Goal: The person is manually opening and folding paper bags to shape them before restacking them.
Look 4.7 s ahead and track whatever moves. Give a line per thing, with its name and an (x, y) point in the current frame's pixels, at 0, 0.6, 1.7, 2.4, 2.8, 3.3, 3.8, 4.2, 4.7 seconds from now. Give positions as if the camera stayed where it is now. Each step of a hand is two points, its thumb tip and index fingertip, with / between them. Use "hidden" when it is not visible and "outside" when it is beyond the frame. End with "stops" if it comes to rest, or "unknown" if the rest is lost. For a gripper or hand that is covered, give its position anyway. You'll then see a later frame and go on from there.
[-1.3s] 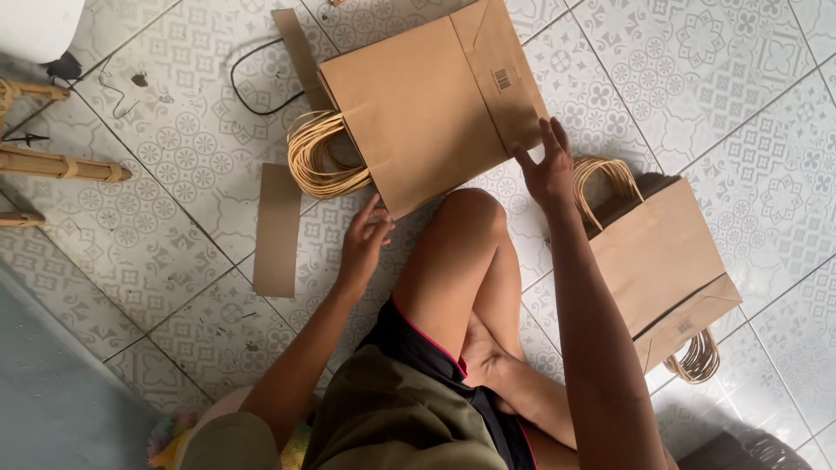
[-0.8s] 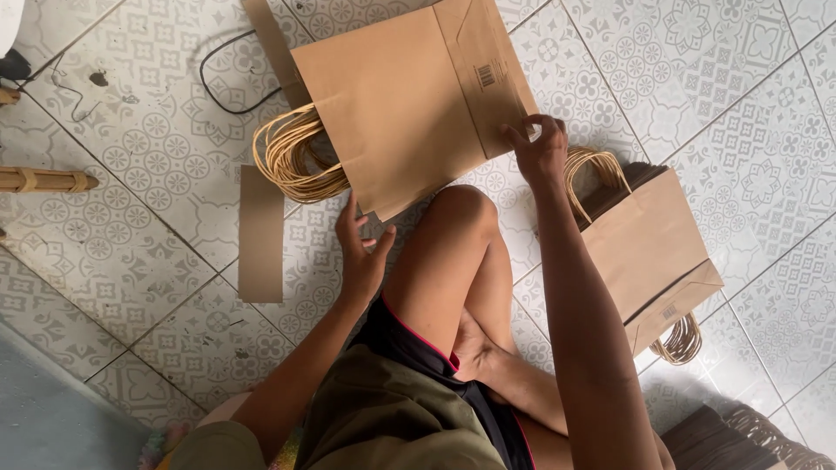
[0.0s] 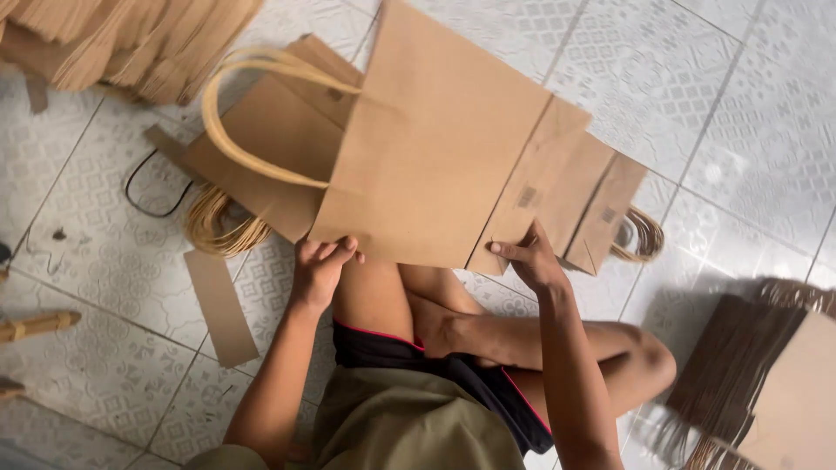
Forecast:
brown paper bag with handles: (441, 154) (630, 186) (573, 218) (577, 207) stops
left hand: (355, 243)/(351, 226) (584, 293)/(572, 241) (503, 261)/(501, 219) (495, 245)/(497, 206) (494, 246)/(496, 207) (492, 247)/(494, 207) (492, 246)/(495, 207) (493, 238)/(495, 201) (492, 230)/(490, 197)
right hand: (489, 253)/(503, 217) (570, 285)/(581, 263) (597, 279)/(612, 263) (593, 273)/(599, 276) (594, 271)/(598, 280) (594, 271)/(591, 284) (589, 273)/(589, 284) (580, 278)/(575, 281) (578, 296)/(579, 274)

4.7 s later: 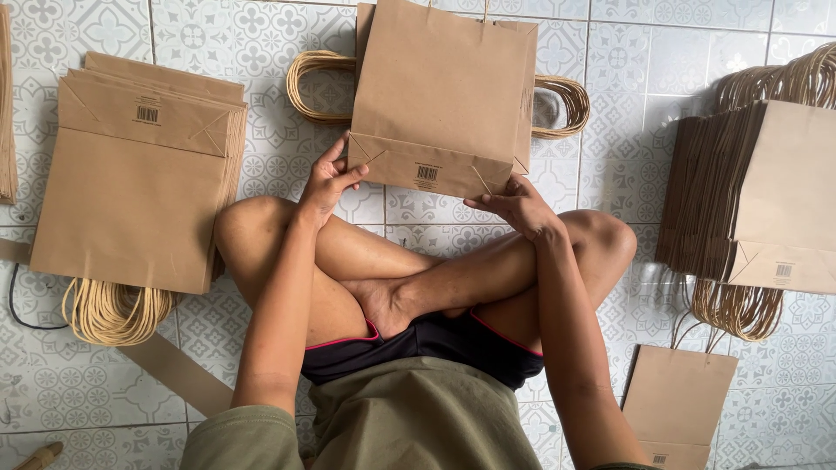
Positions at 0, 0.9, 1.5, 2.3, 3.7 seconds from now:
brown paper bag with handles: (440, 99) (433, 100) (445, 111) (450, 95) (428, 146)
left hand: (366, 169)/(350, 130) (355, 152)/(351, 132) (364, 167)/(358, 140) (366, 168)/(376, 176) (373, 178)/(344, 133)
right hand: (486, 199)/(481, 173) (485, 187)/(485, 161) (500, 171)/(516, 136) (424, 249)/(441, 186) (485, 179)/(505, 147)

